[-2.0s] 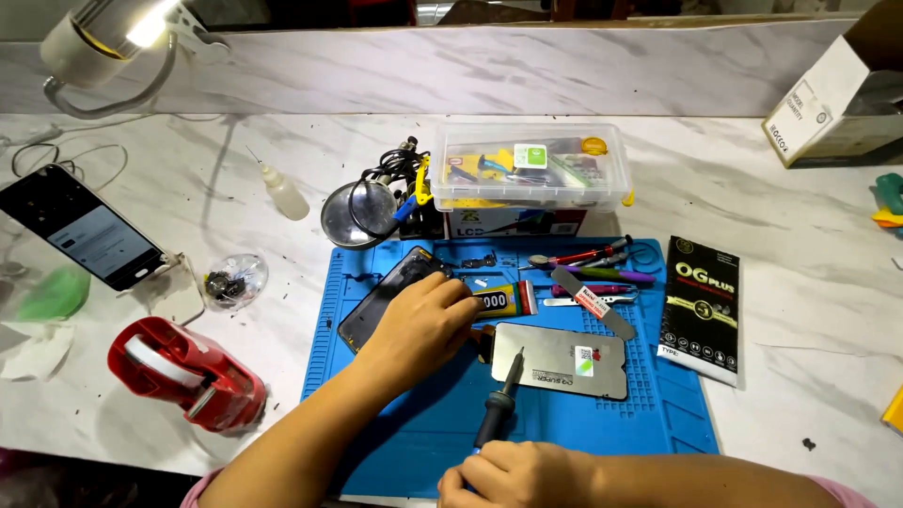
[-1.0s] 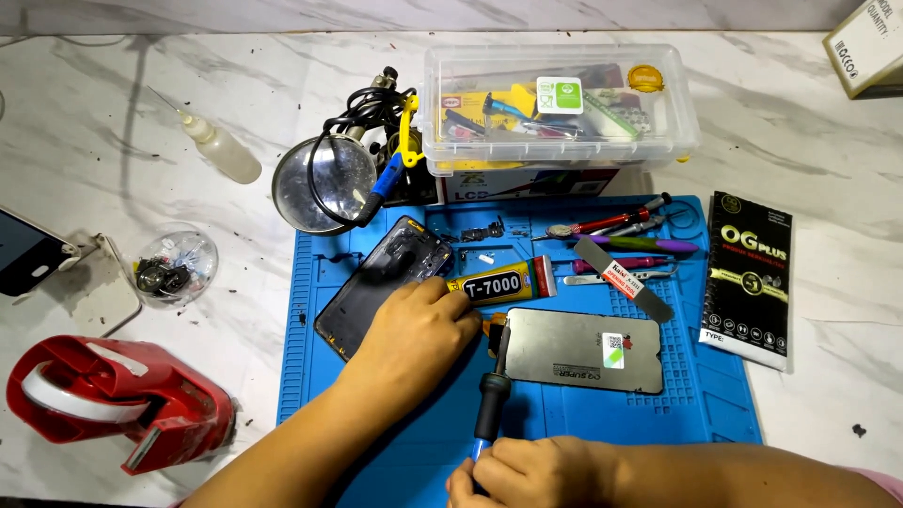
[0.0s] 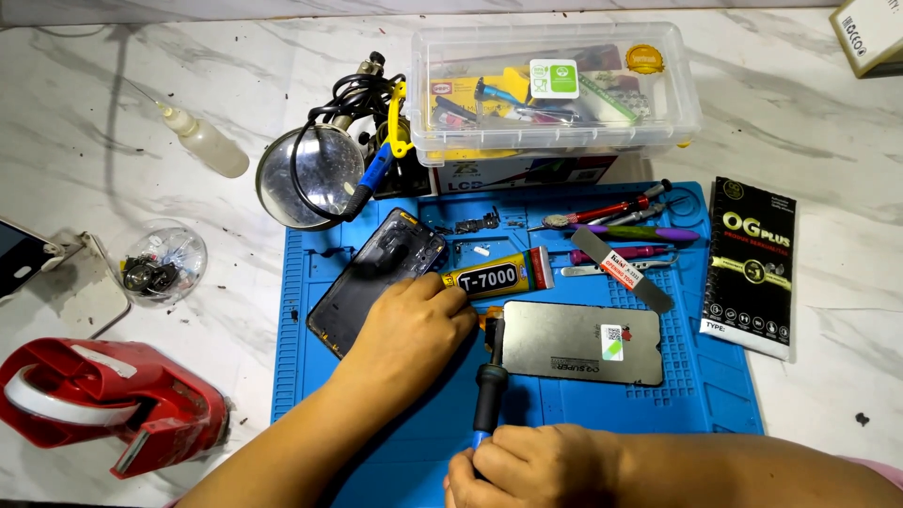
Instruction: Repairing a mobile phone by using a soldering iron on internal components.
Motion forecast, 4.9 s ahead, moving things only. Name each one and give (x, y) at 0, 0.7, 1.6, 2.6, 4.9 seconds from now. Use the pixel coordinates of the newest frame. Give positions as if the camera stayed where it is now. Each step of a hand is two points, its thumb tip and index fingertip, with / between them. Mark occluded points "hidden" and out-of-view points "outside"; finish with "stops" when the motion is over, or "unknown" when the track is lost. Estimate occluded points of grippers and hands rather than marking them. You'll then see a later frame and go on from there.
orange and black flex cable: (490, 322) (488, 324) (489, 326) (489, 322) (465, 311)
left hand: (465, 320)/(457, 326) (466, 322)/(456, 329) (466, 323)/(457, 329) (464, 325)/(452, 333) (430, 324)/(436, 305)
right hand: (444, 481)/(455, 478) (441, 488)/(463, 474) (446, 502)/(468, 490) (442, 499)/(464, 476) unknown

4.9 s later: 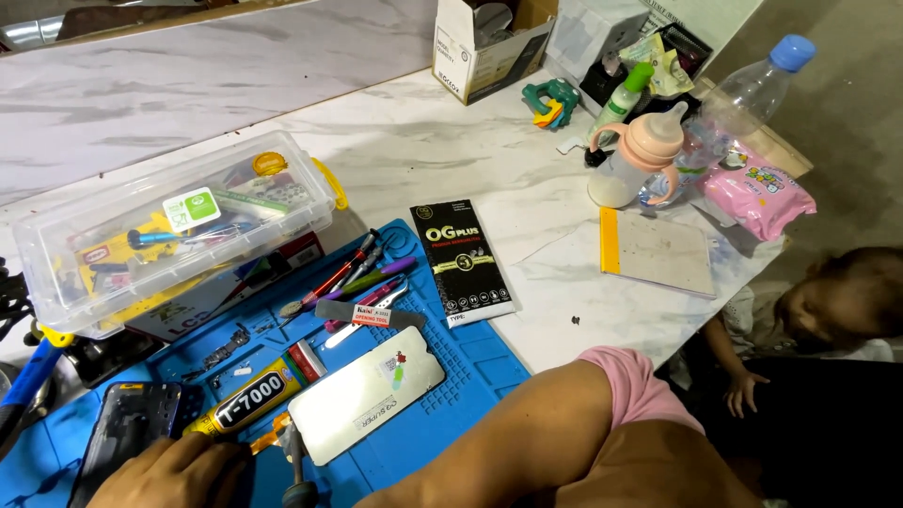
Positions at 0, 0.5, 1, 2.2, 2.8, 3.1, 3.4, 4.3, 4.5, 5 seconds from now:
blue and black soldering iron: hidden hidden (296, 506) outside outside outside outside outside stops
left hand: (241, 471)/(240, 448) (242, 476)/(240, 451) (250, 460)/(232, 464) (240, 462)/(233, 478) (243, 458)/(231, 477) (227, 459)/(223, 474) (228, 461)/(226, 474) (233, 462)/(227, 477) stops

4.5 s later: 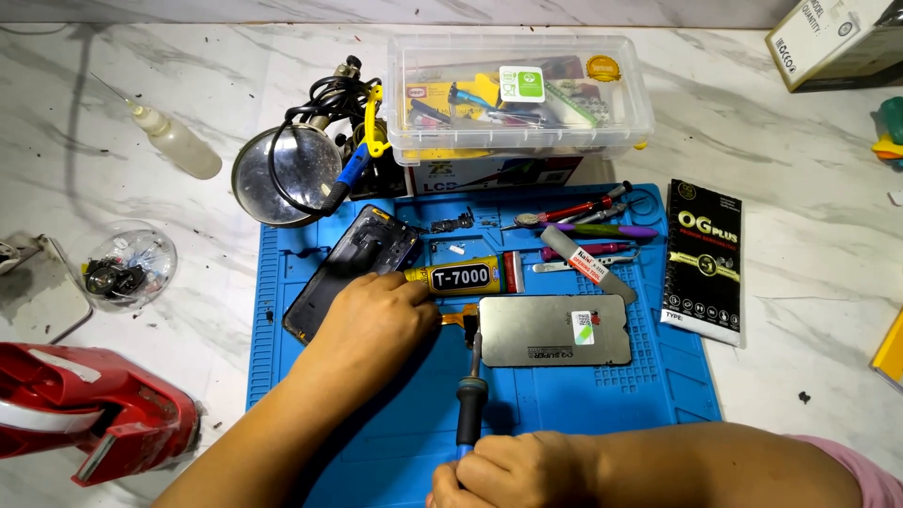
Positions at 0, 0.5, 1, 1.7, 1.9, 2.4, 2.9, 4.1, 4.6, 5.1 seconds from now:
blue and black soldering iron: (471, 397) (473, 394) (472, 392) (472, 396) (471, 388) (469, 385) (468, 385) (471, 383) (466, 374) (474, 385)
orange and black flex cable: (464, 319) (464, 319) (463, 319) (465, 319) (464, 319) (463, 318) (464, 315) (464, 315) (443, 317) (460, 314)
left hand: (428, 315)/(419, 322) (427, 318)/(419, 324) (433, 320)/(420, 328) (428, 311)/(421, 320) (429, 312)/(418, 321) (435, 320)/(420, 328) (422, 326)/(418, 334) (436, 320)/(435, 323) (406, 329)/(419, 314) (429, 325)/(435, 317)
right hand: (428, 499)/(450, 473) (424, 498)/(447, 481) (423, 485)/(446, 484) (425, 501)/(448, 474) (421, 486)/(449, 474) (425, 470)/(441, 473) (433, 479)/(434, 474) (419, 477)/(450, 461) (494, 442)/(496, 446) (457, 467)/(456, 468)

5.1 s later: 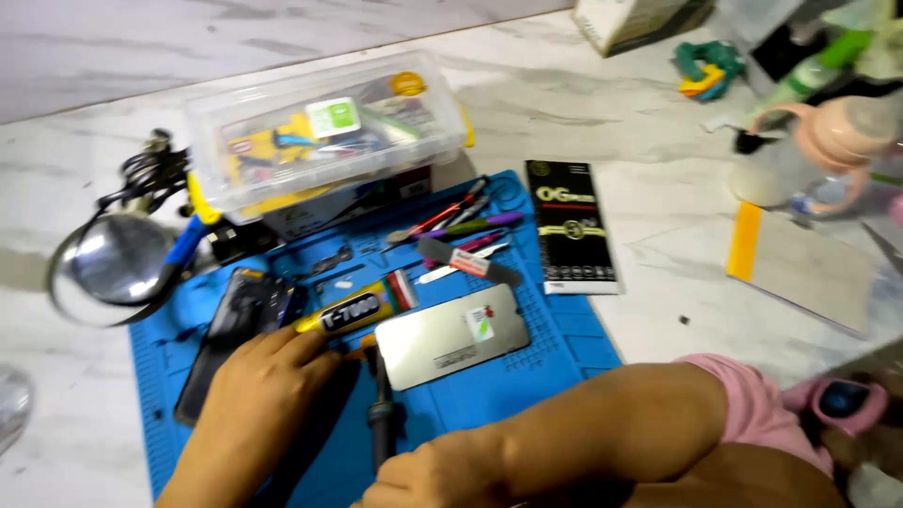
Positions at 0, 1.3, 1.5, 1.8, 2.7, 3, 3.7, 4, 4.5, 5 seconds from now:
blue and black soldering iron: (382, 419) (397, 460) (395, 460) (390, 457) (378, 449) (386, 452) (380, 454) (377, 450) (362, 436) (359, 436)
left hand: (334, 371)/(339, 361) (321, 356)/(329, 370) (319, 357)/(330, 370) (329, 365)/(332, 371) (344, 367)/(334, 373) (336, 367)/(329, 373) (342, 369)/(330, 374) (339, 371)/(330, 376) stops
right hand: outside/(384, 507) outside outside outside outside outside outside outside outside outside

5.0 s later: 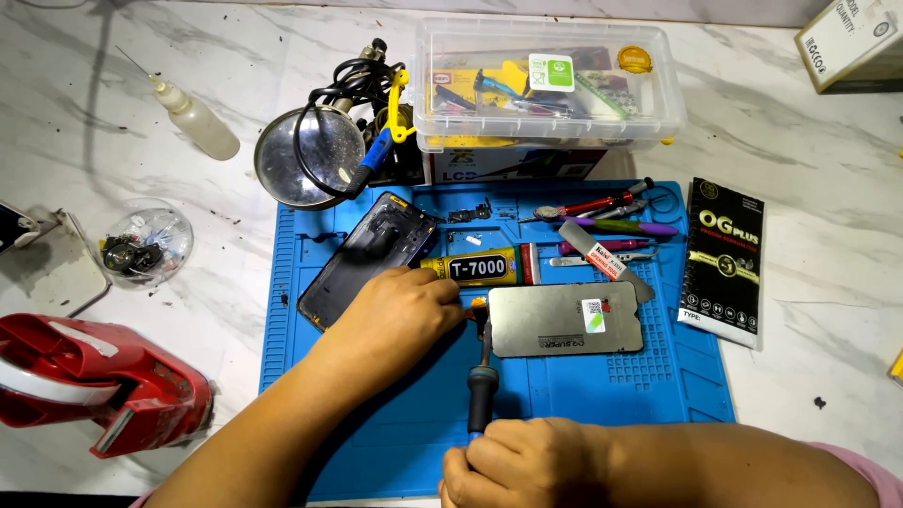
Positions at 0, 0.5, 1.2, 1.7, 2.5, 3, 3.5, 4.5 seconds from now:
right hand: (433, 476)/(459, 464) (436, 497)/(459, 467) (437, 495)/(463, 468) (434, 483)/(462, 466) (431, 484)/(457, 462) (432, 471)/(458, 465) (423, 485)/(453, 460) (459, 469)/(459, 463)

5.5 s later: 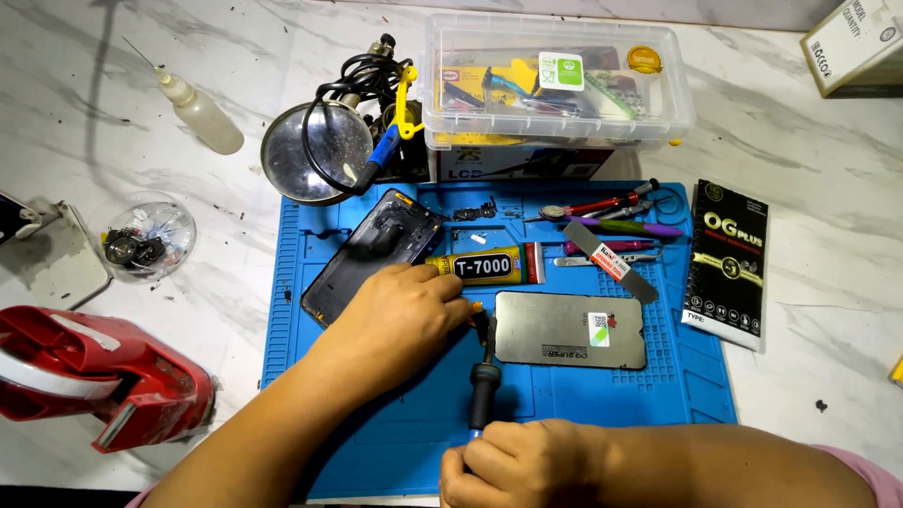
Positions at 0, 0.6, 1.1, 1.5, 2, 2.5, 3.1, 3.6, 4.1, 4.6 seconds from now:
blue and black soldering iron: (484, 382) (520, 387) (496, 419) (492, 420) (490, 421) (493, 418) (480, 409) (495, 390) (502, 376) (530, 362)
orange and black flex cable: (478, 316) (477, 318) (478, 324) (479, 325) (476, 327) (447, 336) (468, 231) (444, 236) (467, 257) (453, 295)
left hand: (470, 316)/(450, 322) (455, 305)/(443, 313) (450, 316)/(457, 315) (446, 321)/(452, 319) (445, 323)/(452, 323) (420, 323)/(434, 313) (414, 237)/(412, 246) (406, 235)/(393, 262) (446, 262)/(422, 263) outside
right hand: (440, 481)/(462, 460) (476, 502)/(506, 481) (475, 497)/(498, 499) (477, 492)/(493, 499) (472, 498)/(485, 498) (473, 495)/(485, 498) (466, 507)/(471, 499) (461, 499)/(464, 498) (466, 476)/(457, 483) (482, 456)/(460, 458)

